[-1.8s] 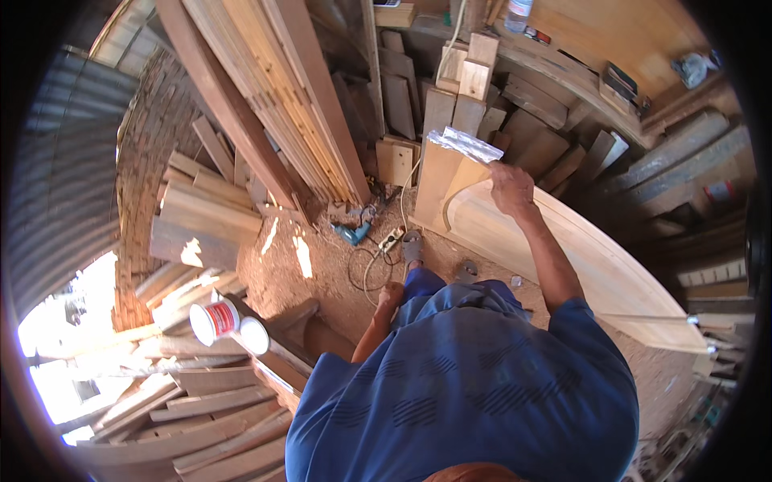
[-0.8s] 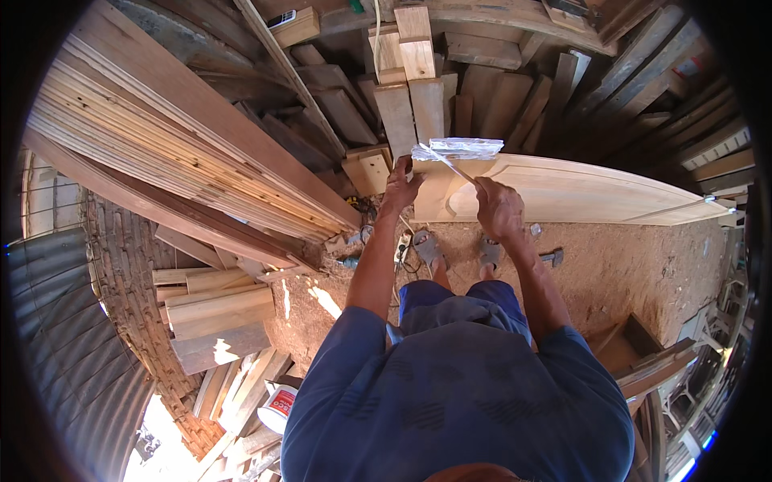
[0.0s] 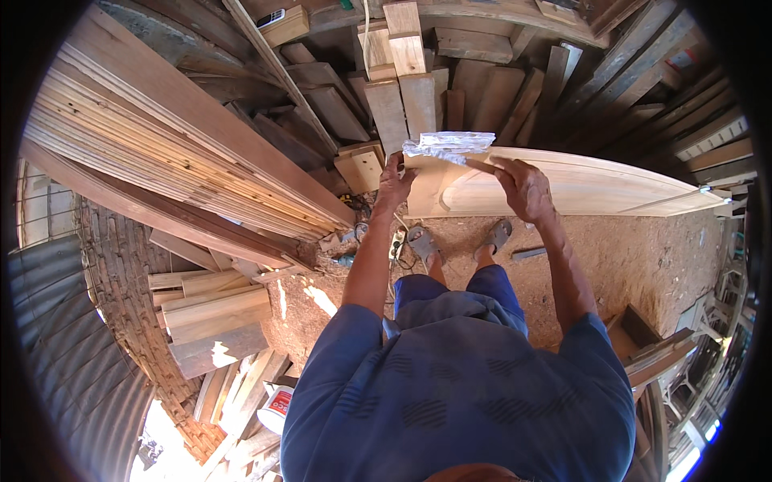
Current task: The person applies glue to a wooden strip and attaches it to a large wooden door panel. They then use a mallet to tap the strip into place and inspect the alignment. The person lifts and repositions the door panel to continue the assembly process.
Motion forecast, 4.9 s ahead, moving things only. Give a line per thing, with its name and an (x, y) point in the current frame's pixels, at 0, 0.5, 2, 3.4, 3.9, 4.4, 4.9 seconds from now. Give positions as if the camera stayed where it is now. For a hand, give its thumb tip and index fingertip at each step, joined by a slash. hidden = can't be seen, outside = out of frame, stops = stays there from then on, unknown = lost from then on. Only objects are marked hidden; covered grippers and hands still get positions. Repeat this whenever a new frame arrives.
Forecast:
flat wooden glue stick: (470, 163) (478, 166) (500, 152) (512, 144) (526, 160) (524, 160) (480, 170)
left hand: (416, 170)/(409, 156) (416, 172)/(406, 154) (413, 172)/(403, 154) (414, 173)/(403, 155) (413, 172)/(402, 158) (406, 173)/(395, 160) (402, 174)/(393, 161)
right hand: (501, 172)/(499, 163) (504, 174)/(503, 172) (516, 192)/(514, 164) (540, 148)/(537, 141) (554, 174)/(552, 168) (547, 184)/(541, 182) (475, 212)/(470, 202)

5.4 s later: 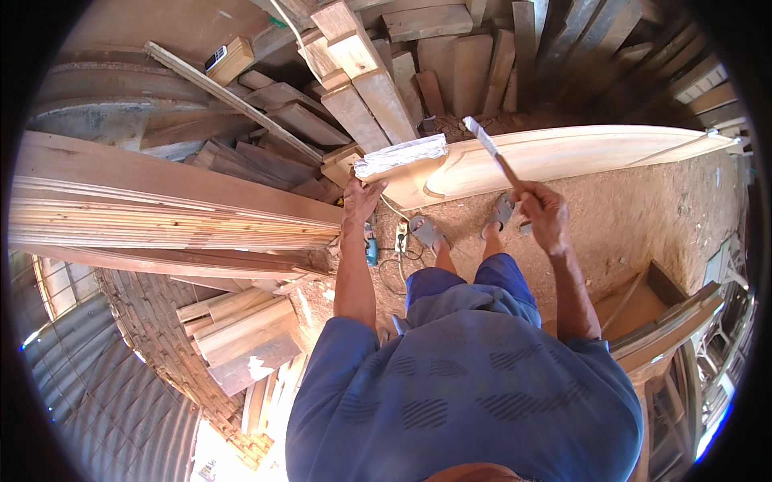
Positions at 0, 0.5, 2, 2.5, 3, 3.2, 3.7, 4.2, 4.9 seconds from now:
flat wooden glue stick: (497, 155) (495, 163) (465, 181) (437, 142) (475, 156) (420, 173) (434, 164) (423, 158) (448, 163)
large wooden door panel: (526, 158) (522, 177) (537, 177) (535, 173) (541, 176) (537, 179) (533, 174) (531, 175) (550, 166)
left hand: (384, 182)/(370, 168) (398, 223)/(385, 205) (398, 198)/(384, 182) (391, 175)/(377, 159) (390, 172)/(374, 156) (387, 172)/(371, 157) (391, 171)/(380, 160) (390, 165)/(361, 148) (378, 177)/(359, 158)
right hand: (524, 197)/(516, 189) (540, 171)/(536, 164) (503, 199)/(504, 193) (465, 174)/(463, 175) (496, 193)/(493, 193) (447, 192)/(444, 191) (469, 177)/(469, 167) (458, 173)/(460, 168) (481, 175)/(481, 175)

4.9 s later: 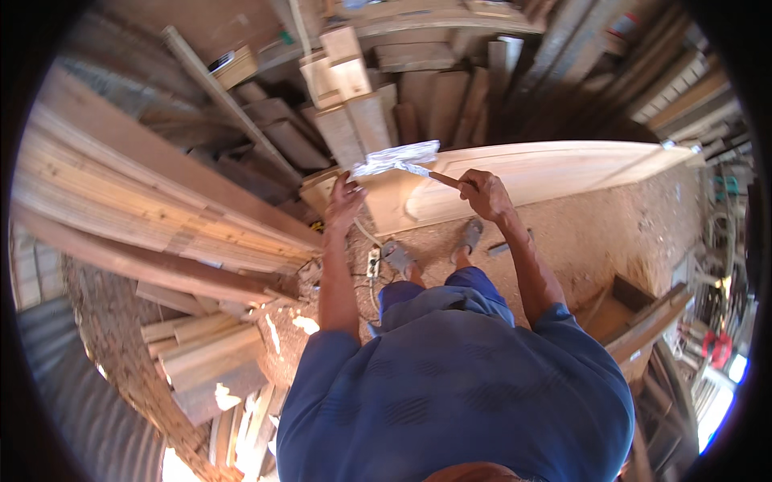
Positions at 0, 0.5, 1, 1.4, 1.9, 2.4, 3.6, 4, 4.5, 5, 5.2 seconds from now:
flat wooden glue stick: (434, 176) (453, 158) (464, 146) (437, 144) (415, 146) (440, 144) (305, 335) (289, 400) (303, 417) (315, 439) (327, 422)
large wooden door panel: (525, 175) (529, 172) (519, 180) (531, 188) (533, 185) (527, 187) (443, 187) stops
left hand: (366, 192)/(347, 174) (366, 190)/(349, 174) (372, 200)/(356, 186) (382, 235)/(362, 230) (387, 270)/(370, 270) (405, 298)/(391, 301) (349, 393)/(349, 388) (350, 403)/(351, 393) (350, 415)/(350, 410) (355, 397)/(355, 391) (363, 395)/(362, 388)
right hand: (464, 186)/(463, 187) (483, 170)/(480, 172) (496, 141)/(495, 140) (469, 140)/(468, 136) (448, 138)/(449, 136) (466, 129)/(467, 128) (337, 314)/(339, 303) (307, 388)/(307, 380) (308, 404)/(305, 398) (313, 424)/(312, 423) (327, 408)/(325, 407)

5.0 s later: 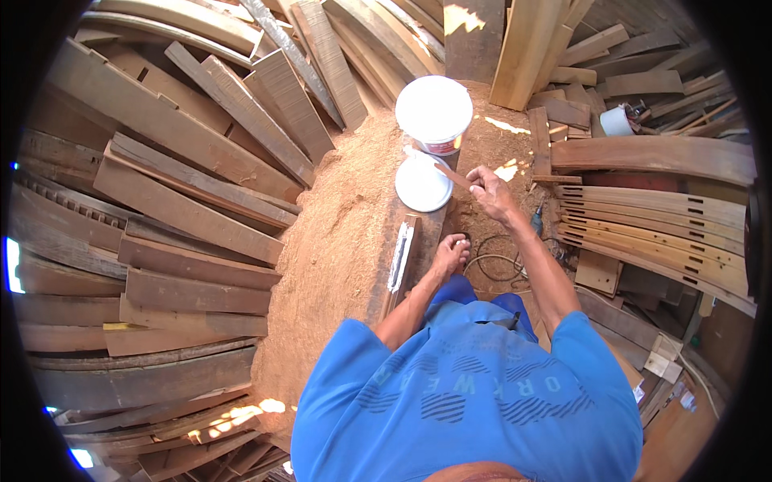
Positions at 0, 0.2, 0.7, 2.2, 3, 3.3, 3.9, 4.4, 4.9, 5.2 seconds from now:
flat wooden glue stick: (442, 167) (434, 177) (432, 183) hidden hidden hidden hidden hidden hidden hidden
large wooden door panel: (621, 368) (621, 368) (621, 368) (554, 437) (521, 446) stops
left hand: (465, 242)/(464, 237) (467, 255)/(466, 250) (470, 259)/(467, 249) (598, 396)/(610, 371) (555, 409)/(570, 405) (512, 395)/(518, 393) (463, 408)/(461, 407) (457, 403)/(455, 402) (456, 402)/(455, 399) (440, 393)/(436, 390)
right hand: (475, 187)/(472, 181) (459, 192)/(458, 187) (479, 213)/(479, 210) (467, 390)/(465, 387) (456, 395)/(455, 389) (413, 432)/(405, 438) (367, 318)/(347, 301) (389, 280)/(371, 274) (380, 339)/(370, 336) (366, 375)/(357, 371)

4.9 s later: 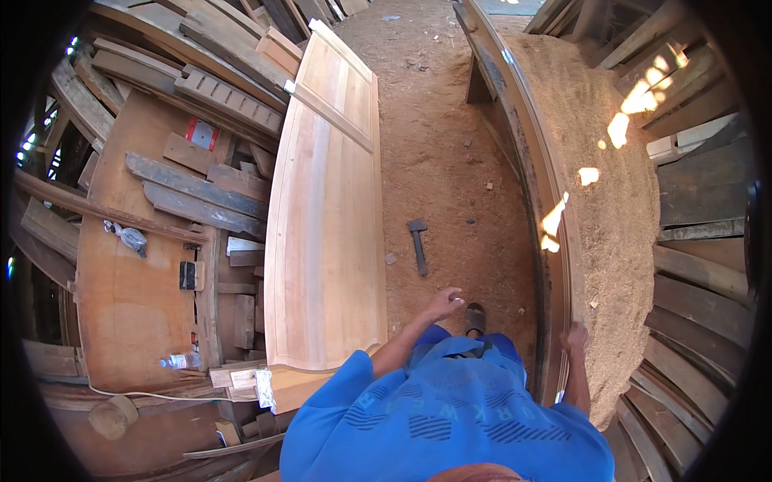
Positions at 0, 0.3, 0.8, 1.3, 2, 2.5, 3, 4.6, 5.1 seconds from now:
long wooden door stile: (555, 205) (555, 205) (555, 205) (555, 205) (538, 194) (422, 211) (351, 224) (287, 183) (227, 191)
left hand: (464, 301)/(460, 289) (490, 309)/(489, 298) (444, 319)/(440, 311) (465, 310)/(463, 303) (473, 323)/(472, 313) (439, 309)/(438, 299) (371, 322)/(365, 316) (359, 437)/(340, 437) (349, 446)/(329, 447)
right hand: (563, 335)/(571, 329) (569, 285)/(576, 280) (565, 278)/(575, 270) (587, 338)/(595, 336) (558, 280)/(569, 274) (467, 233)/(468, 231) (381, 290)/(379, 285) (383, 170)/(366, 179) (317, 182)/(303, 194)

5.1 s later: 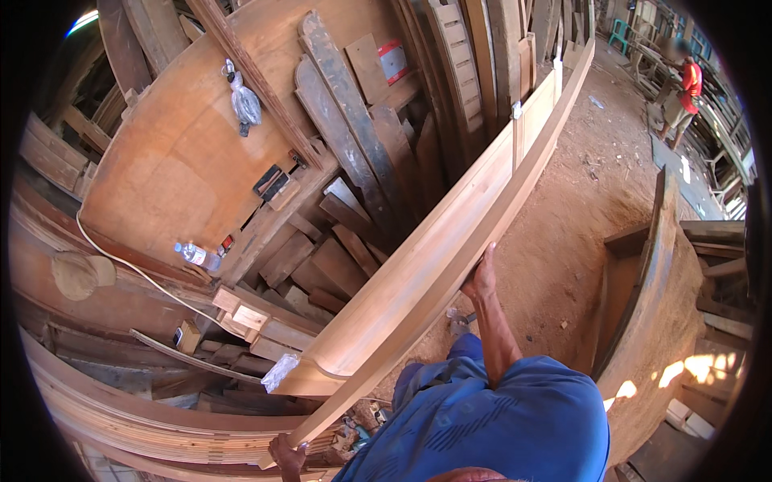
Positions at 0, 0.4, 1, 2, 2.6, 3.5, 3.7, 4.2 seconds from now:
large wooden door panel: (428, 247) (428, 247) (428, 247) (428, 247) (428, 247) (428, 247) (426, 297) (450, 273)
long wooden door stile: (478, 245) (469, 229) (468, 223) (465, 216) (404, 258) (410, 263) (414, 272) (456, 224)
left hand: (306, 448)/(288, 438) (315, 449)/(297, 440) (318, 448)/(302, 443) (317, 436)/(299, 425) (288, 397)/(272, 388) (287, 422)/(287, 426) (268, 407)/(269, 399) (261, 402)/(267, 388)
right hand: (494, 244)/(466, 235) (488, 223)/(461, 218) (484, 218)/(460, 215) (486, 204)/(462, 202) (465, 178)/(451, 180) (474, 161)/(457, 162) (472, 159)/(457, 163) (487, 173)/(467, 174)

